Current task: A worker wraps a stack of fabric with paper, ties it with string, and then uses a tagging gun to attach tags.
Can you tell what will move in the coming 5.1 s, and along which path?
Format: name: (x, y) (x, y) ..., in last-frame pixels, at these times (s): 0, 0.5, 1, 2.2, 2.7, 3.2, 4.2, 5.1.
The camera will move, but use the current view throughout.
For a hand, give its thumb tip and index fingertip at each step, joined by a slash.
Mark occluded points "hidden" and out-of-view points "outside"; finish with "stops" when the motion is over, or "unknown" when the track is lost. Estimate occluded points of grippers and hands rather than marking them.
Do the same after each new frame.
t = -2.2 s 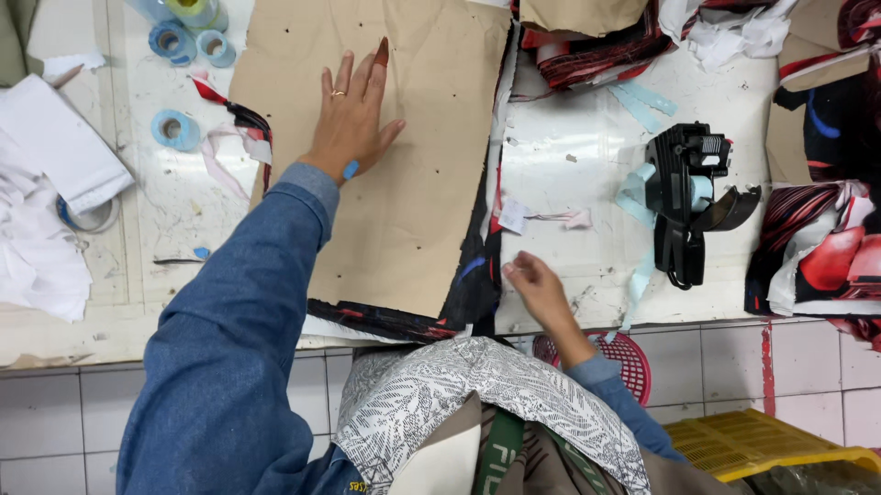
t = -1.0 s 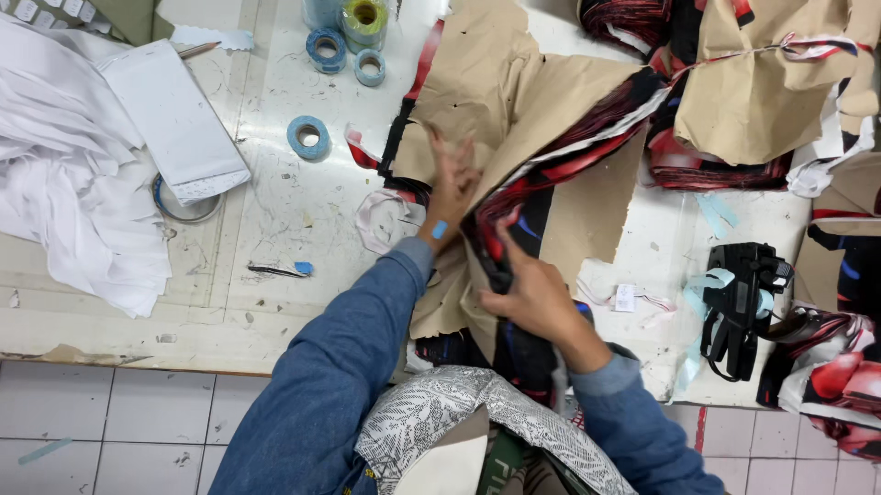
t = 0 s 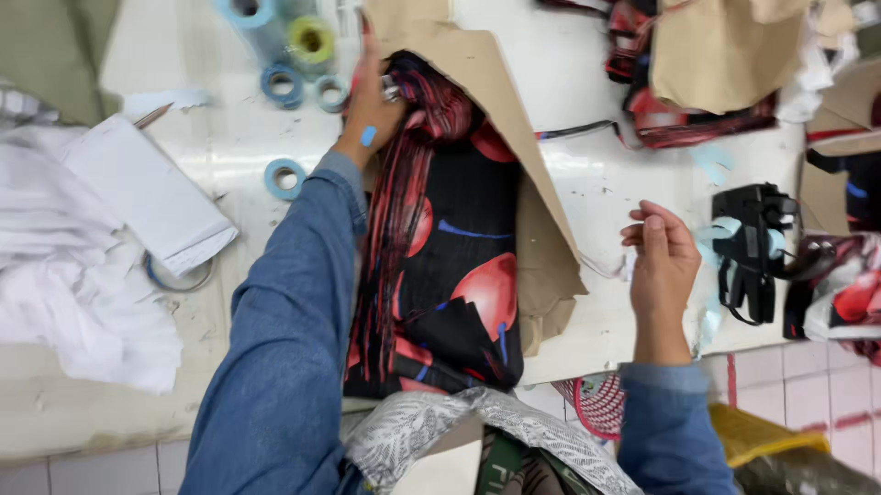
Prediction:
black and red fabric stack with brown paper: (454, 220) (436, 222) (466, 213) stops
pale pink tie strip with label: (606, 268) (606, 268) (601, 278) (519, 235) (479, 229) (465, 266) (492, 296) (492, 253)
left hand: (420, 99)/(369, 27) (375, 239)/(370, 209) (265, 273)/(211, 243) (533, 277)/(536, 214) (507, 282)/(472, 229) (534, 287)/(516, 245) (505, 298)/(553, 287) (467, 247)/(451, 206)
right hand: (656, 225)/(647, 214) (468, 265)/(484, 222) (660, 294)/(654, 283) (549, 226)/(559, 258) (511, 282)/(500, 261) (528, 275)/(525, 278) (530, 281)/(512, 264) (555, 262)/(531, 279)

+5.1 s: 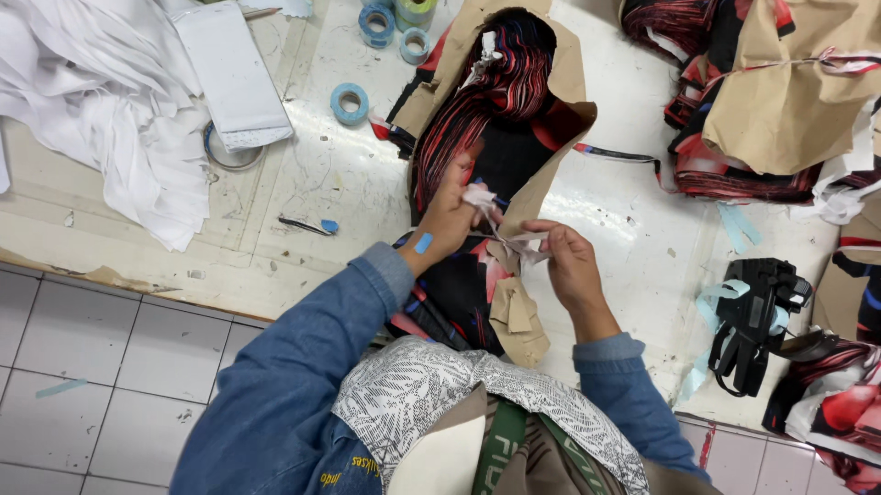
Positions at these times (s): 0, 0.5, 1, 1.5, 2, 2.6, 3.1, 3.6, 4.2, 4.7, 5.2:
pale pink tie strip with label: (498, 231) (458, 234) (535, 253) (525, 271) (518, 261) (527, 271) (511, 259) (497, 246) stops
black and red tie strip: (617, 154) (617, 154) (617, 154) (617, 154) (617, 154) (617, 154) (617, 154) (643, 151) (554, 121) (563, 137) (534, 134)
left hand: (478, 199)/(475, 158) (560, 255)/(610, 223) (523, 258)/(558, 223) (529, 273)/(570, 246) (508, 257)/(543, 229) (512, 265)/(558, 242) (511, 264)/(549, 231) (389, 122)/(414, 99) (402, 46)/outside (565, 120)/(581, 111) (522, 127)/(540, 90)
right hand: (554, 227)/(528, 241) (505, 256)/(497, 260) (531, 248)/(518, 282) (521, 298)/(523, 317) (535, 287)/(523, 298) (529, 250)/(520, 234) (506, 241)/(519, 238) (592, 163)/(595, 147) (553, 142)/(558, 137) (534, 127)/(514, 151) (547, 110)/(541, 161)

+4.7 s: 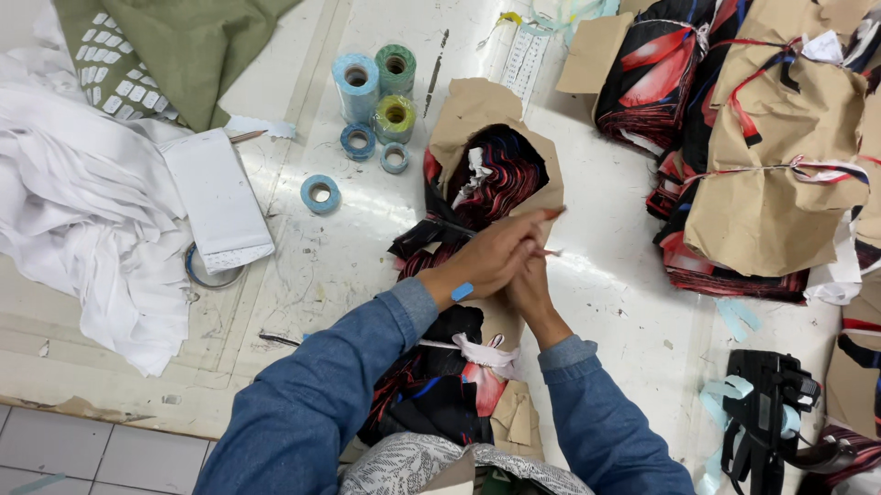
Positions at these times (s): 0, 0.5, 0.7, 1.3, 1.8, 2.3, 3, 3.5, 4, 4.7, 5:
black and red tie strip: (540, 252) (512, 252) (492, 260) (490, 232) (473, 239) (465, 222) (546, 257) (522, 251) (524, 264) (493, 241) (495, 224)
left hand: (536, 252)/(552, 243) (498, 245)/(513, 212) (474, 250)/(492, 221) (479, 245)/(498, 241) (435, 205)/(404, 176) (378, 155)/(345, 128) (504, 259)/(523, 225) (498, 251)/(531, 215) (516, 247)/(550, 242) (444, 283)/(376, 217) (466, 303)/(403, 230)
right hand: (510, 243)/(493, 260) (518, 243)/(517, 286) (518, 260)/(510, 298) (493, 247)/(479, 240) (516, 265)/(517, 274) (512, 253)/(506, 276) (517, 252)/(506, 277) (526, 252)/(523, 243) (508, 242)/(498, 249) (538, 286)/(549, 275) (504, 316)/(515, 295)

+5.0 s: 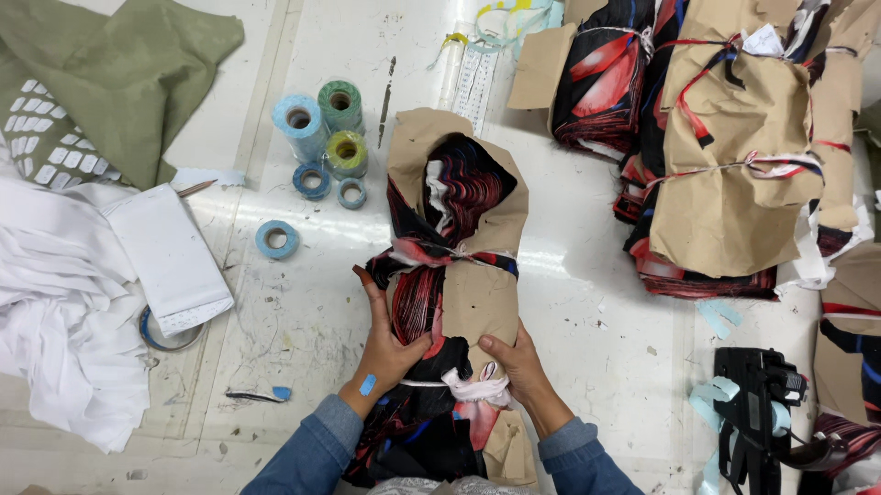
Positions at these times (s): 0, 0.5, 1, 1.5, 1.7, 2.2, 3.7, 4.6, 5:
black and red fabric stack with brown paper: (447, 302) (551, 49) (542, 66) (518, 89) stops
black and red fabric stack with brown paper: (847, 399) (847, 399) (847, 399) (847, 399) (847, 399) outside outside (474, 406) (468, 406)
white tie strip with red edge: hidden hidden hidden hidden hidden outside outside outside (511, 357)
left hand: (435, 338)/(363, 269) outside (528, 94)/(508, 41) (513, 345)/(518, 273) (614, 402)/(627, 323) outside/(865, 353) outside (426, 382)/(381, 328) (452, 451)/(447, 391)
right hand: (479, 343)/(490, 319) (611, 17)/outside (564, 95)/(557, 51) (606, 465)/(606, 446) outside outside outside (568, 371)/(568, 354) (495, 426)/(493, 411)

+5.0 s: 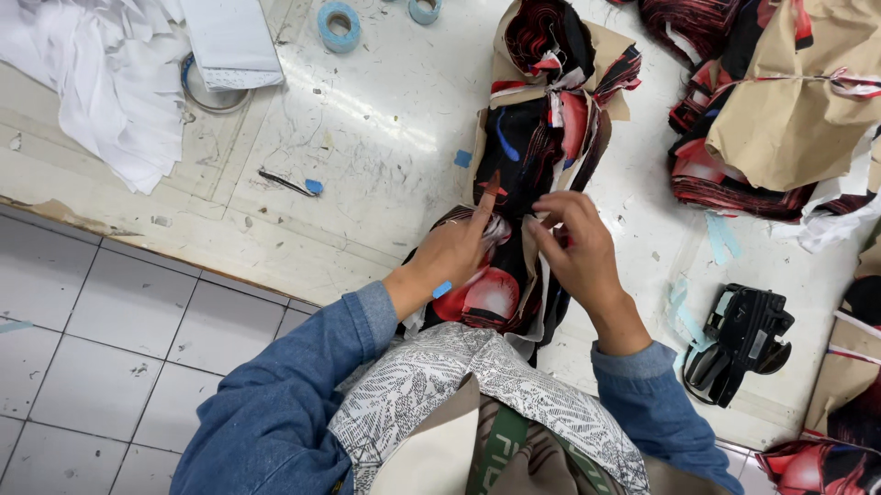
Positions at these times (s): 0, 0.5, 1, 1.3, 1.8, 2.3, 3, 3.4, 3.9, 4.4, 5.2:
black and red fabric stack with brown paper: (530, 179) (525, 188) (519, 188) (516, 193) (527, 179) (530, 175) (518, 172) (512, 163) (500, 185) (509, 183) (528, 187)
white tie strip with red edge: (530, 220) (496, 223) (478, 209) (370, 165) (303, 157) stops
red, white and black tie strip: (557, 89) (557, 89) (557, 89) (557, 89) (554, 87) (615, 75) (641, 158) stops
left hand: (480, 251)/(493, 189) (487, 222)/(490, 170) (448, 189)/(444, 118) (297, 151)/(280, 103) (505, 89)/(499, 8) (549, 106)/(557, 44) (397, 59)/(342, 2) (428, 89)/(379, 61) (422, 115)/(395, 45) (490, 209)/(446, 135) (473, 244)/(413, 182)
right hand: (531, 230)/(536, 213) (503, 235)/(514, 243) (524, 246)/(541, 231) (573, 255)/(573, 280) (592, 113)/(598, 113) outside/(725, 22) (631, 143)/(625, 134) (487, 186)/(488, 152) (546, 272)/(570, 243) (540, 293)/(595, 286) (559, 298)/(571, 298)

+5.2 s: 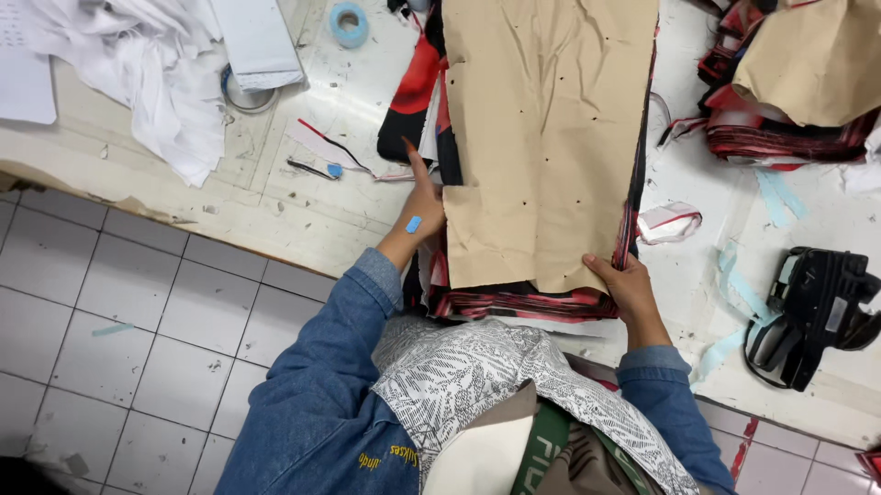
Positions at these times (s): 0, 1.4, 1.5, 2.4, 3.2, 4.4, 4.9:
black and red fabric stack with brown paper: (537, 151) (518, 155) (522, 155) (517, 139) (496, 148) (770, 191) (488, 181)
left hand: (475, 204)/(415, 149) (576, 334)/(581, 266) (569, 310)/(571, 269) (556, 271)/(533, 248) (518, 287)/(501, 257) (665, 344)/(626, 268) (406, 276)/(352, 277)
right hand: (579, 263)/(593, 264) (583, 267)/(582, 255) (579, 261)/(578, 252) (625, 65)/(623, 91) (612, 84)/(606, 91) outside (394, 77)/(404, 55)

